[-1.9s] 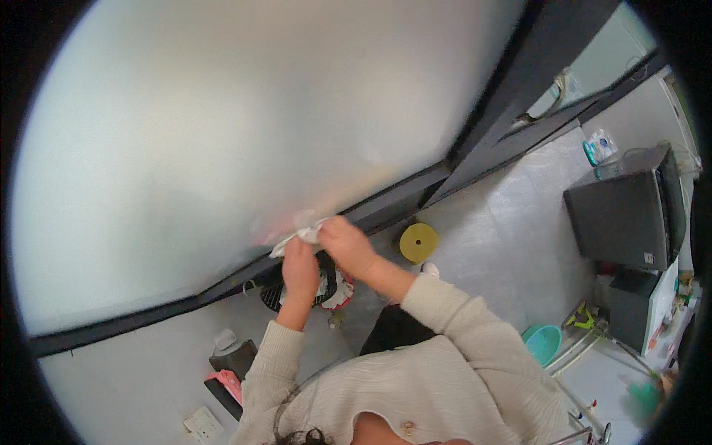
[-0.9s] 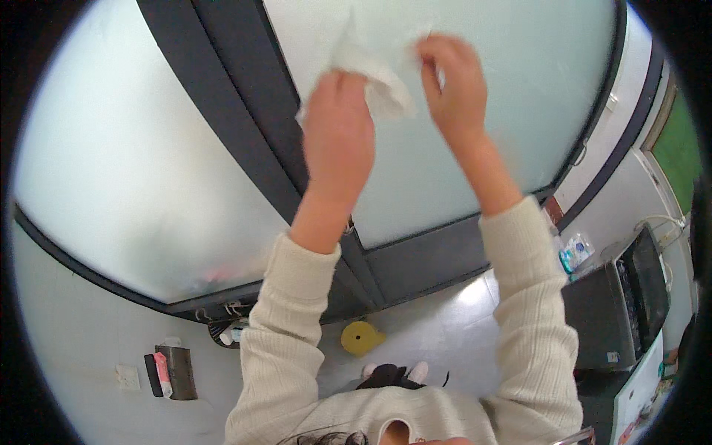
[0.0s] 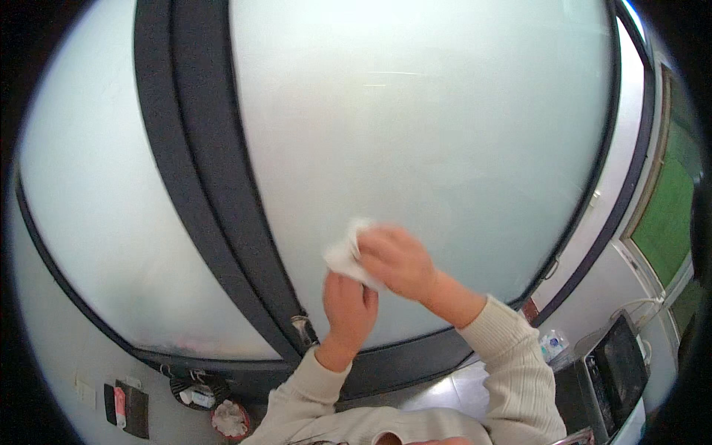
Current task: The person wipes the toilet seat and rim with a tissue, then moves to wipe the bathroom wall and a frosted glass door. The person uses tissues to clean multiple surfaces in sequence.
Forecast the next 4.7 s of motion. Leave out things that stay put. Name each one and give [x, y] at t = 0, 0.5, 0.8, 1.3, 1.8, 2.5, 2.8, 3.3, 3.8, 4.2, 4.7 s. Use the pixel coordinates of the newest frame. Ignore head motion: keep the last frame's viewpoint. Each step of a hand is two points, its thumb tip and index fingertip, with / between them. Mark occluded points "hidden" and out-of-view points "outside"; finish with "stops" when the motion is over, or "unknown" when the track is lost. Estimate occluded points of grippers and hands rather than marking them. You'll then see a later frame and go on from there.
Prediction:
large white tissue: [344, 260] [400, 89] [452, 268] [482, 107] [391, 37] [259, 140] [367, 269] [374, 283] [383, 292] [353, 280] [412, 120]
small crumpled white tissue: [360, 231] [542, 97] [472, 270] [567, 149] [587, 69] outside [255, 163] [222, 204] [234, 50] [505, 19] [445, 195]
left hand: [368, 277]/[361, 258] [403, 121]/[397, 113] [466, 281]/[462, 275] [481, 141]/[479, 129] [380, 62]/[383, 53] [287, 171]/[283, 163] [376, 286]/[373, 274] [381, 298]/[378, 281] [386, 301]/[383, 293] [353, 290]/[353, 281] [411, 149]/[415, 138]
right hand: [364, 265]/[360, 256] [542, 110]/[542, 106] [477, 282]/[468, 273] [564, 159]/[568, 155] [585, 76]/[586, 67] outside [274, 174]/[265, 171] [244, 209]/[233, 207] [252, 63]/[244, 61] [512, 36]/[509, 26] [451, 219]/[445, 211]

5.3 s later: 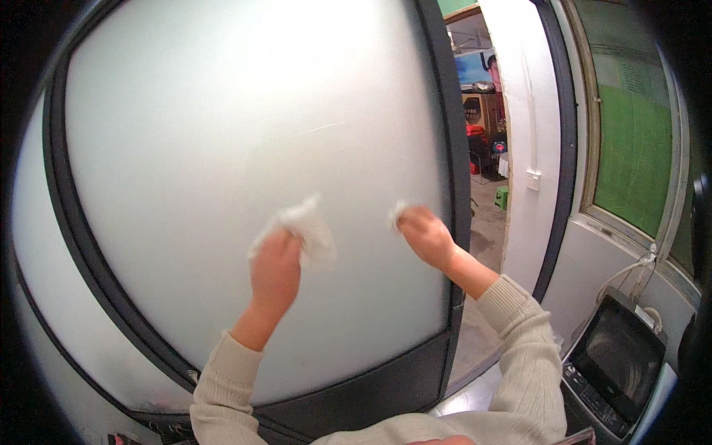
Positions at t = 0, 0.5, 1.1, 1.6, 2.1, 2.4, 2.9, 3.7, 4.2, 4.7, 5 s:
large white tissue: [300, 228] [305, 175] [360, 184] [404, 295] [450, 253] [442, 313] [395, 359] [363, 378] [346, 388] [328, 396] [277, 411]
small crumpled white tissue: [398, 216] [446, 78] [437, 139] [442, 283] [477, 266] [461, 336] [432, 342] [424, 348] [406, 359] [378, 375] [385, 371]
left hand: [296, 246]/[295, 243] [300, 194]/[303, 188] [354, 209]/[359, 203] [400, 310]/[400, 307] [446, 269]/[448, 266] [439, 325]/[438, 325] [396, 372]/[398, 367] [365, 390]/[368, 382] [345, 397]/[349, 391] [333, 406]/[334, 401] [279, 413]/[281, 412]
right hand: [404, 226]/[401, 225] [455, 88]/[453, 82] [441, 157]/[442, 151] [444, 292]/[444, 290] [479, 275]/[481, 266] [461, 343]/[464, 337] [431, 347]/[433, 344] [427, 355]/[428, 347] [411, 361]/[408, 356] [376, 379]/[376, 377] [385, 374]/[386, 372]

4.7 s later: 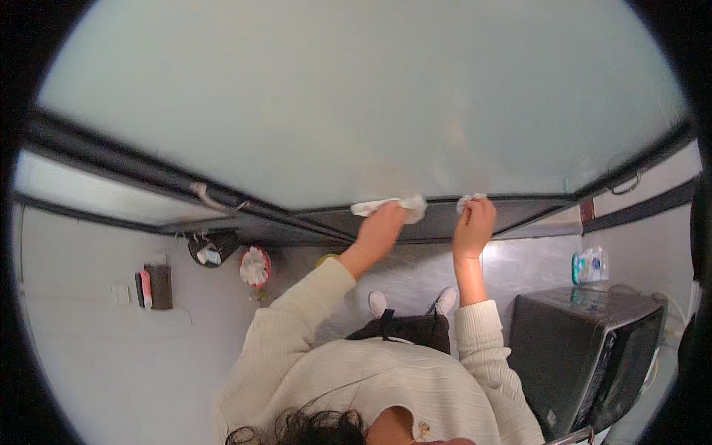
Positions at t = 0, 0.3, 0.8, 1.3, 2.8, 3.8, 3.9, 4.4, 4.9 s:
large white tissue: [395, 206] [322, 212] [323, 208] [378, 208] [363, 211] [509, 206] [506, 207] [479, 204] [456, 221]
small crumpled white tissue: [468, 202] [478, 200] [389, 205] [438, 204] [411, 208] [562, 202] [554, 201] [520, 205] [495, 208]
left hand: [396, 222]/[400, 214] [324, 215]/[327, 213] [321, 214]/[317, 212] [382, 206]/[384, 203] [380, 227]/[384, 213] [491, 226]/[505, 209] [490, 222]/[505, 209] [469, 213]/[480, 209] [447, 222]/[454, 217]
right hand: [464, 207]/[466, 204] [477, 205]/[479, 202] [393, 210]/[390, 204] [435, 207]/[439, 201] [417, 221]/[414, 214] [558, 211]/[562, 206] [548, 210]/[553, 205] [512, 208]/[517, 208] [493, 212]/[498, 210]

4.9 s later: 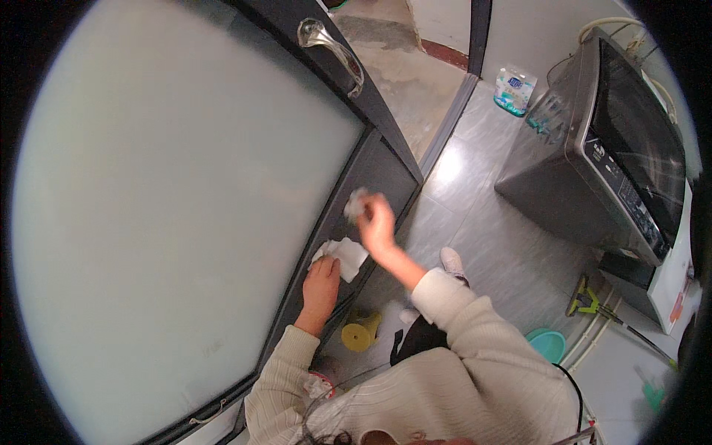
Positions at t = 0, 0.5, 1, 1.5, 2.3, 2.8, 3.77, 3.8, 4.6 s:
large white tissue: [343, 255] [323, 227] [352, 191] [333, 214] [336, 218] [318, 287] [297, 295] [299, 292] [231, 373]
small crumpled white tissue: [356, 205] [333, 201] [397, 141] [357, 122] [401, 145] [367, 204] [339, 208] [340, 204] [291, 302]
left hand: [337, 266]/[337, 255] [333, 242]/[332, 229] [347, 213]/[348, 194] [334, 230]/[334, 217] [339, 244]/[337, 235] [324, 307]/[323, 302] [316, 307]/[307, 300] [318, 304]/[308, 297] [248, 370]/[240, 375]
right hand: [360, 209]/[360, 204] [344, 205]/[337, 197] [396, 140]/[398, 132] [352, 134]/[354, 115] [394, 150]/[398, 147] [363, 204]/[368, 199] [344, 215]/[338, 213] [344, 214]/[339, 212] [298, 302]/[293, 303]

